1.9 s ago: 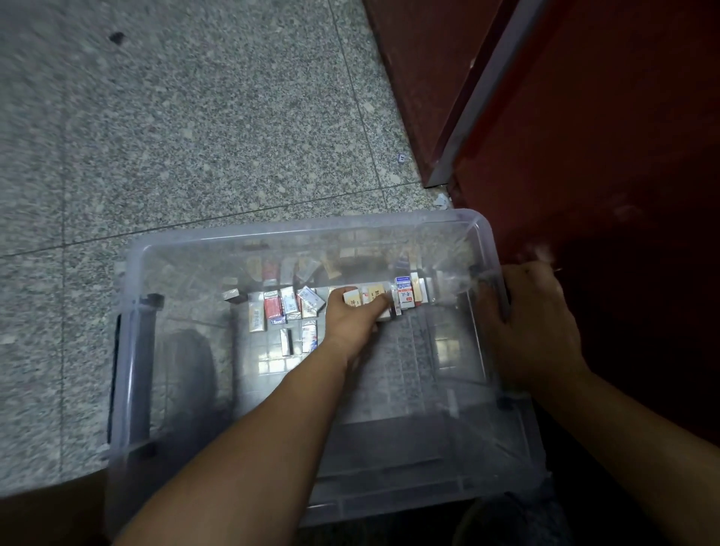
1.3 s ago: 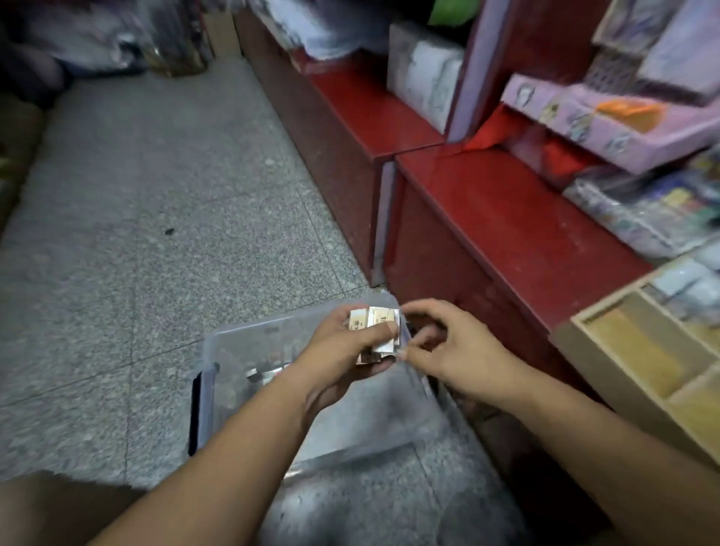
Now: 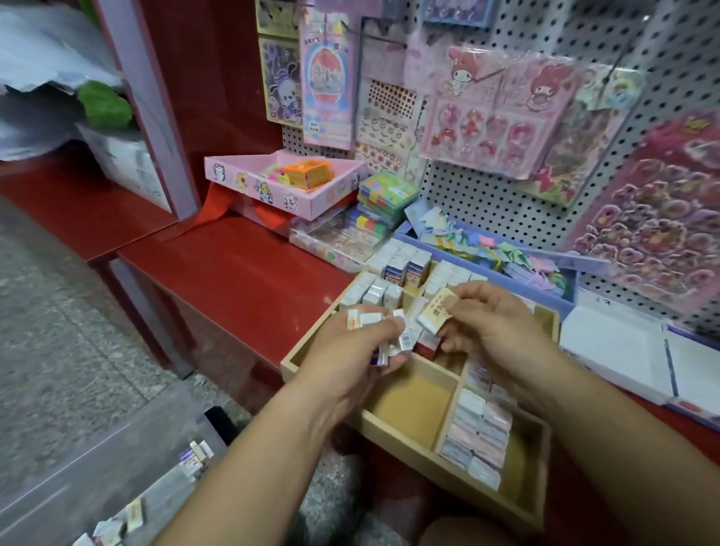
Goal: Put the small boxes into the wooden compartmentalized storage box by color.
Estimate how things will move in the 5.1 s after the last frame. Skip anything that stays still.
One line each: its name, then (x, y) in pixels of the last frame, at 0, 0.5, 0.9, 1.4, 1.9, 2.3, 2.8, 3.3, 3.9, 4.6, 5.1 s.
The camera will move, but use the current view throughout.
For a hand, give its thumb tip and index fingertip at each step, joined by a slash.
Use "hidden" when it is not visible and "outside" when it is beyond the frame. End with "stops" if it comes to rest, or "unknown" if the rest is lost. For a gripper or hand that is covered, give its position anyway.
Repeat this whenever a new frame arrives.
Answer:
bunch of small boxes, mostly yellow and white: (375, 333) (387, 323) (390, 322) (369, 313) (337, 309) (339, 305) (350, 310) (355, 308) (350, 304) (356, 307) (343, 307)
small yellow box: (436, 311) (457, 284) (452, 292) hidden hidden hidden hidden hidden hidden hidden hidden
small white box: hidden hidden hidden (425, 303) (390, 298) (372, 294) (381, 295) (390, 295) stops
small blue and white box: hidden hidden hidden hidden (337, 322) (344, 315) (362, 313) (412, 263) (398, 271) hidden hidden
small yellow box: hidden hidden hidden hidden hidden hidden hidden hidden hidden (373, 300) (419, 270)
left hand: (404, 323)/(396, 314) (414, 314)/(401, 300) (419, 311)/(405, 300) (392, 299)/(383, 294) (345, 302)/(343, 292) (346, 312)/(342, 291) (370, 311)/(364, 290) (368, 319)/(366, 293) (367, 312)/(362, 294) (377, 312)/(370, 290) (353, 306)/(345, 293)
right hand: (444, 302)/(445, 300) (458, 292)/(462, 288) (449, 283)/(454, 286) (426, 302)/(429, 293) (390, 293)/(397, 288) (369, 307)/(378, 300) (365, 282)/(368, 292) (415, 254)/(422, 251) (394, 270)/(399, 274) (378, 291)/(375, 293) (426, 258)/(431, 257)

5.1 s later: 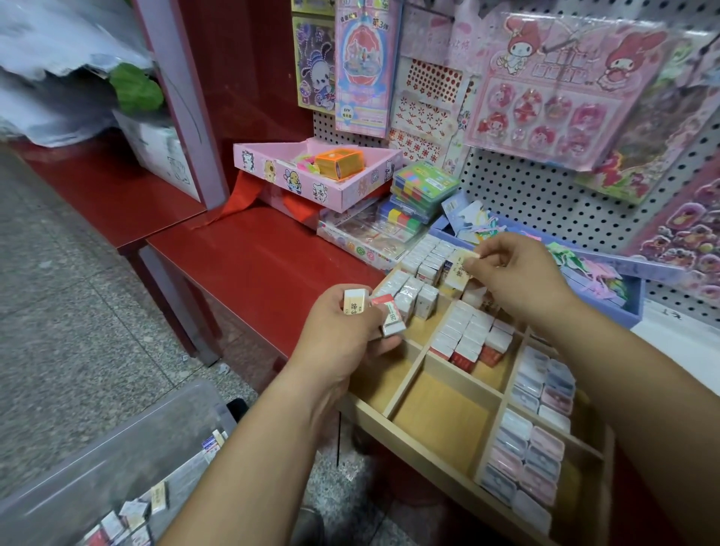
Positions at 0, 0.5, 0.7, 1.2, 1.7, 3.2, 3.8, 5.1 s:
bunch of small boxes, mostly yellow and white: (374, 310) (360, 309) (380, 313) (414, 319) (429, 321) hidden hidden hidden
small yellow box: (459, 271) (448, 281) (499, 274) (495, 298) hidden hidden hidden hidden
small red and cream box: (388, 314) (373, 311) (392, 314) (429, 319) (446, 322) (497, 354) (497, 354) hidden
small yellow box: hidden hidden hidden (404, 314) (419, 317) (531, 295) hidden hidden
left hand: (385, 309)/(376, 294) (371, 310)/(363, 293) (379, 312)/(384, 297) (412, 331)/(420, 304) (432, 329)/(434, 300) (432, 337)/(441, 322) (439, 340)/(443, 326) (229, 390)/(235, 389)
right hand: (468, 259)/(473, 258) (456, 270)/(461, 267) (507, 263)/(512, 260) (500, 302)/(502, 299) (439, 315)/(435, 311) (538, 287)/(546, 283) (472, 308)/(473, 313) (300, 395)/(311, 402)

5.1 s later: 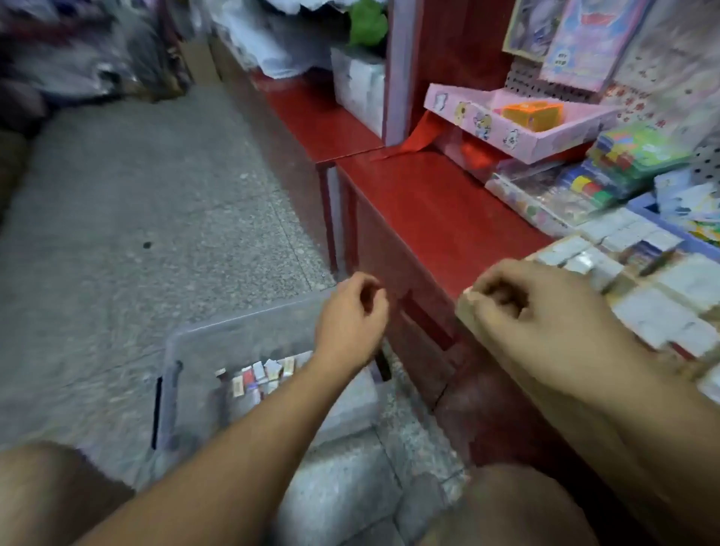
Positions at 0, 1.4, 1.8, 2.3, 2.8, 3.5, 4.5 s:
clear plastic bin: (264, 377) (261, 384) (260, 384) (260, 382) (258, 376) (265, 337) (265, 337)
bunch of small boxes, blue, red and yellow: hidden (332, 347) (332, 345) (331, 347) (314, 334) (509, 320) (535, 284)
small white box: hidden hidden hidden hidden (323, 332) (628, 340) (589, 269)
small blue and white box: hidden hidden hidden (325, 345) (304, 329) (500, 305) (538, 269)
small yellow box: hidden hidden hidden hidden (318, 332) (527, 318) (551, 287)
left hand: (382, 291)/(384, 294) (339, 344)/(330, 351) (340, 344)/(328, 345) (342, 351)/(333, 345) (326, 344)/(320, 332) (542, 349)/(542, 326) (554, 292)/(562, 282)
right hand: (467, 297)/(472, 308) (342, 338)/(353, 344) (343, 339)/(354, 344) (344, 339)/(353, 344) (337, 331)/(345, 332) (625, 342)/(633, 326) (582, 272)/(599, 261)

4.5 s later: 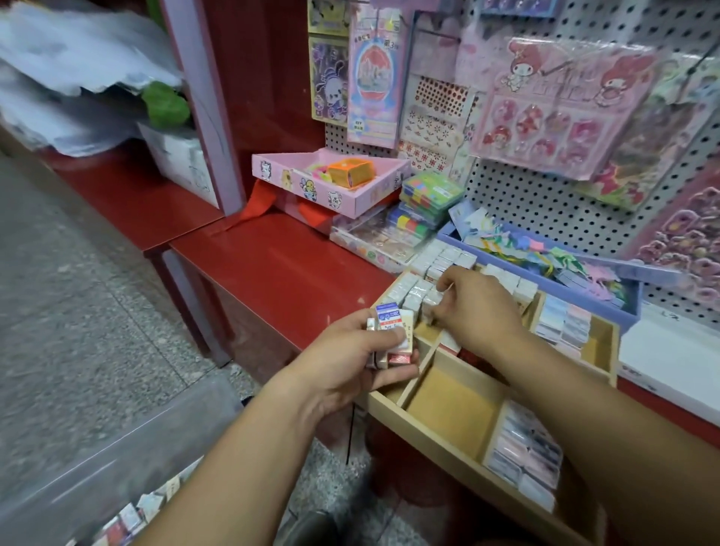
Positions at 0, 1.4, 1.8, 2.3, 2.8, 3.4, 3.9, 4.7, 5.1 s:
bunch of small boxes, blue, red and yellow: (390, 334) (369, 328) (382, 328) (386, 326) (384, 335) (404, 336) (408, 337) (374, 321) (379, 327)
small blue and white box: (389, 320) (467, 271) (456, 279) (459, 276) stops
small yellow box: (405, 331) (381, 327) (395, 325) (402, 324) (523, 299) (523, 301) (500, 301) hidden hidden
small red box: hidden hidden hidden hidden (396, 342) (415, 343) (420, 343) (457, 297) (490, 333)
left hand: (407, 337)/(412, 324) (389, 333)/(379, 317) (397, 335)/(395, 317) (405, 331)/(397, 314) (408, 344)/(400, 323) (417, 342)/(420, 322) (422, 345)/(421, 323) (387, 327)/(387, 314) (386, 326)/(392, 320)
right hand: (428, 303)/(438, 291) (470, 265)/(479, 261) (462, 275)/(468, 268) (410, 284)/(413, 298) (534, 284)/(542, 291) (532, 302)/(530, 298) (509, 286)/(511, 293) (462, 287)/(467, 285) (494, 319)/(495, 316)

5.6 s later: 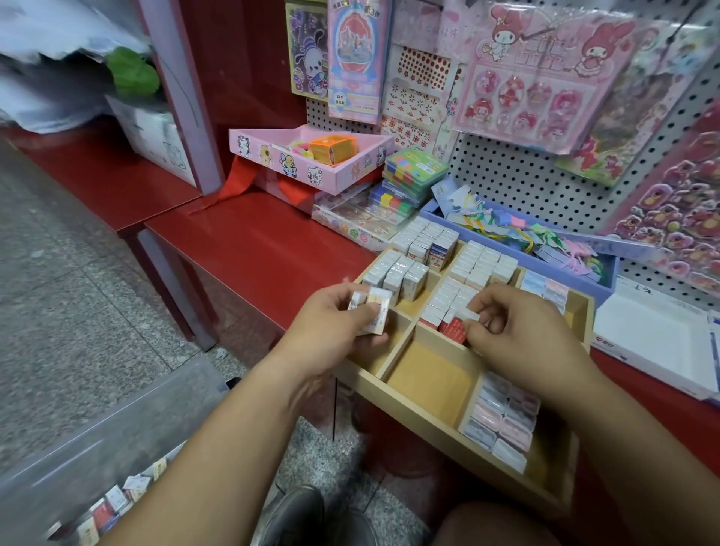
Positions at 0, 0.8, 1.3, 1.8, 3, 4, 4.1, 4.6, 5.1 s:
clear plastic bin: (112, 450) (112, 450) (112, 450) (112, 450) (112, 450) (112, 450) (112, 450) (112, 450) (78, 510)
small yellow box: (377, 310) (383, 309) (411, 311) (500, 280) hidden hidden hidden hidden hidden
small white and blue box: hidden (353, 299) (378, 299) (401, 301) (440, 249) hidden hidden hidden hidden
left hand: (376, 310)/(382, 303) (382, 310)/(380, 301) (393, 311)/(391, 296) (402, 310)/(405, 306) (355, 301)/(348, 284) (358, 302)/(348, 282) (358, 305)/(348, 287) (156, 447)/(154, 452) (117, 529)/outside
right hand: (466, 322)/(467, 312) (449, 315)/(450, 310) (417, 301)/(419, 301) (503, 277)/(507, 270) (439, 241)/(446, 236) (415, 246)/(424, 250) (421, 245)/(426, 243) (237, 418)/(252, 420) (209, 411)/(233, 396)

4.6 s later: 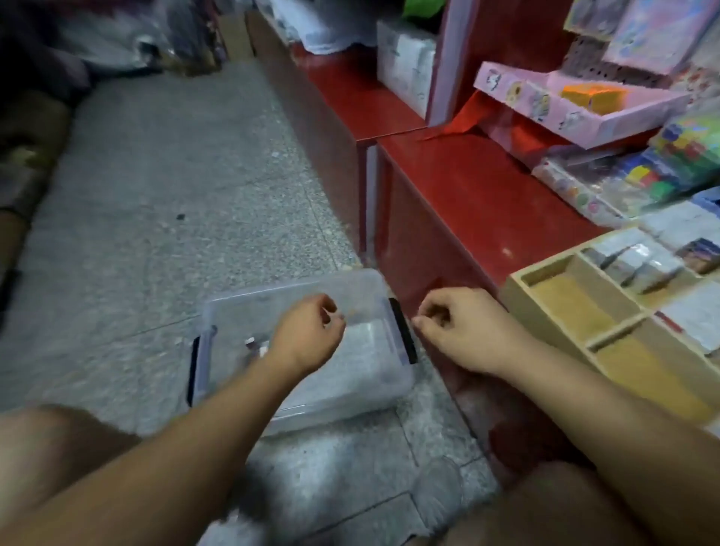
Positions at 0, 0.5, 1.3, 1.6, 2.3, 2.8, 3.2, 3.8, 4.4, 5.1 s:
clear plastic bin: (302, 351) (299, 348) (301, 354) (296, 357) (294, 359) (290, 359) (291, 358) (295, 361) (280, 350) (280, 350)
bunch of small boxes, red and white: (275, 348) (275, 348) (293, 345) (304, 341) (327, 337) (335, 337) (338, 333) (330, 333) (326, 311) (574, 373)
left hand: (342, 313)/(336, 318) (280, 363)/(257, 363) (298, 340)/(277, 345) (312, 339)/(291, 341) (333, 335)/(313, 336) (343, 339)/(329, 336) (347, 332)/(333, 333) (336, 335)/(329, 331) (333, 319)/(339, 305) (606, 398)/(608, 379)
right hand: (416, 317)/(425, 325) (364, 313)/(382, 311) (361, 317)/(374, 310) (365, 317)/(375, 310) (366, 318)/(375, 309) (365, 315)/(375, 308) (366, 314)/(375, 308) (369, 316)/(378, 310) (348, 300)/(348, 297) (581, 332)/(576, 341)

